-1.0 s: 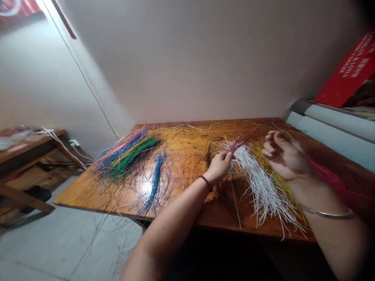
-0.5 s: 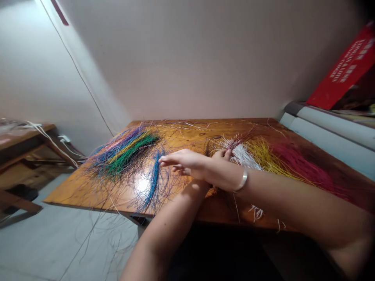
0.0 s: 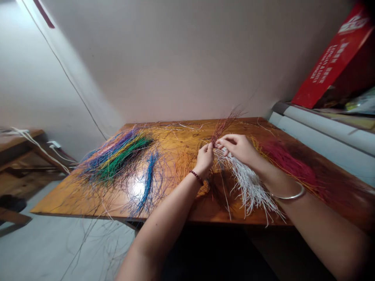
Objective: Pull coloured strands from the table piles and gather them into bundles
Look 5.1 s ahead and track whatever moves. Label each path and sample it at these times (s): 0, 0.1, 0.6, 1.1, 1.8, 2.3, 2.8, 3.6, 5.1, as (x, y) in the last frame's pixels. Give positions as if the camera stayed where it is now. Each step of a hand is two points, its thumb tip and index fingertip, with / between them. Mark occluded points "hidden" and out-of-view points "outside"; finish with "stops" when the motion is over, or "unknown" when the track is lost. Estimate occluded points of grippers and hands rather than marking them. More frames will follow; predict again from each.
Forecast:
bundle of reddish-brown strands: (214, 140) (219, 140) (226, 146) (224, 145) (209, 139) (217, 140) (222, 146) (218, 137) (220, 142)
left hand: (214, 142)/(217, 148) (217, 143)/(221, 148) (228, 149)/(227, 154) (228, 147)/(225, 152) (213, 142)/(213, 148) (223, 145)/(219, 150) (229, 148)/(223, 154) (222, 144)/(216, 150) (227, 147)/(222, 151)
right hand: (217, 142)/(215, 145) (227, 144)/(226, 146) (232, 146)/(232, 148) (237, 142)/(237, 143) (291, 136)/(298, 139) (252, 141)/(250, 144) (232, 146)/(229, 148) (301, 134)/(309, 142) (235, 141)/(233, 142)

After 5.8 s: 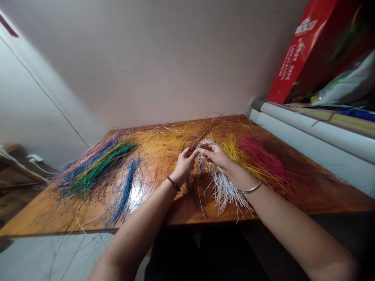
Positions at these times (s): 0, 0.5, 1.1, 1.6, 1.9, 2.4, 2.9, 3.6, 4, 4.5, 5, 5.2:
bundle of reddish-brown strands: (194, 146) (193, 146) (195, 146) (197, 145) (195, 144) (194, 142) (182, 137) (191, 141) (190, 141) (193, 144) (195, 147) (193, 143)
left hand: (201, 149)/(196, 154) (200, 149)/(197, 154) (202, 150)/(198, 154) (203, 150)/(199, 155) (201, 149)/(197, 154) (199, 148)/(195, 153) (190, 144)/(185, 151) (196, 146)/(193, 152) (194, 145)/(192, 151) (195, 147)/(195, 152) (199, 149)/(197, 155) (197, 149)/(195, 154)
right hand: (198, 150)/(199, 148) (209, 142)/(211, 142) (204, 144)/(204, 144) (205, 145)/(205, 150) (201, 145)/(201, 147) (201, 145)/(202, 147) (237, 118)/(235, 122) unknown

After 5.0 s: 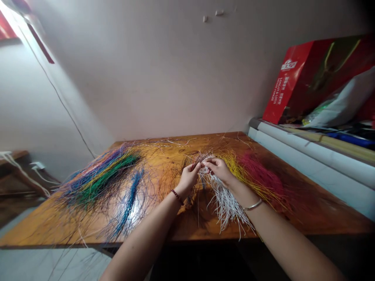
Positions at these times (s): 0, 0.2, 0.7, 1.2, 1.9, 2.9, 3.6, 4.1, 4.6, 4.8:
bundle of reddish-brown strands: (199, 161) (197, 157) (195, 157) (190, 155) (192, 156) (183, 156) (187, 155) (190, 154) (195, 156) (196, 158)
left hand: (202, 163)/(201, 169) (201, 163)/(198, 168) (199, 162)/(195, 168) (196, 159)/(190, 168) (197, 160)/(196, 166) (188, 158)/(186, 169) unknown
right hand: (203, 162)/(203, 164) (203, 162)/(204, 163) (205, 158)/(204, 161) (208, 155)/(208, 158) (217, 151)/(211, 153) (262, 163)/(264, 166) (211, 159)/(208, 161) (297, 159)/(294, 164) (234, 155)/(231, 154) (204, 158)/(203, 159)

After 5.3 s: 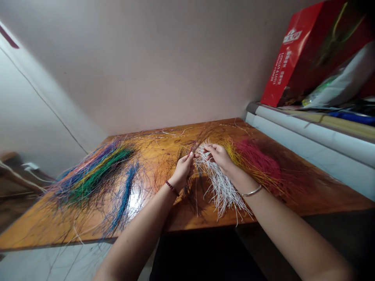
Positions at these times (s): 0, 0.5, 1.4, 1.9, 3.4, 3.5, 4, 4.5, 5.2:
right hand: (203, 146)/(203, 150) (198, 151)/(200, 152) (202, 151)/(202, 153) (207, 151)/(208, 148) (204, 146)/(206, 148) (204, 146)/(206, 148) (211, 143)/(211, 146) (202, 151)/(207, 149) (197, 152)/(203, 159)

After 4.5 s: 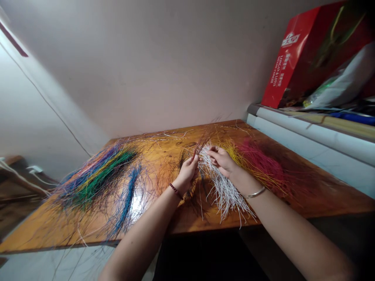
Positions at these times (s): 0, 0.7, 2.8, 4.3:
bundle of reddish-brown strands: (196, 151) (195, 152) (186, 149) (200, 153)
left hand: (200, 155)/(201, 161) (201, 155)/(198, 161) (189, 152)/(189, 160) (202, 157)/(202, 163)
right hand: (205, 152)/(210, 150) (199, 154)/(205, 161) (238, 148)/(238, 149) (202, 152)/(201, 157)

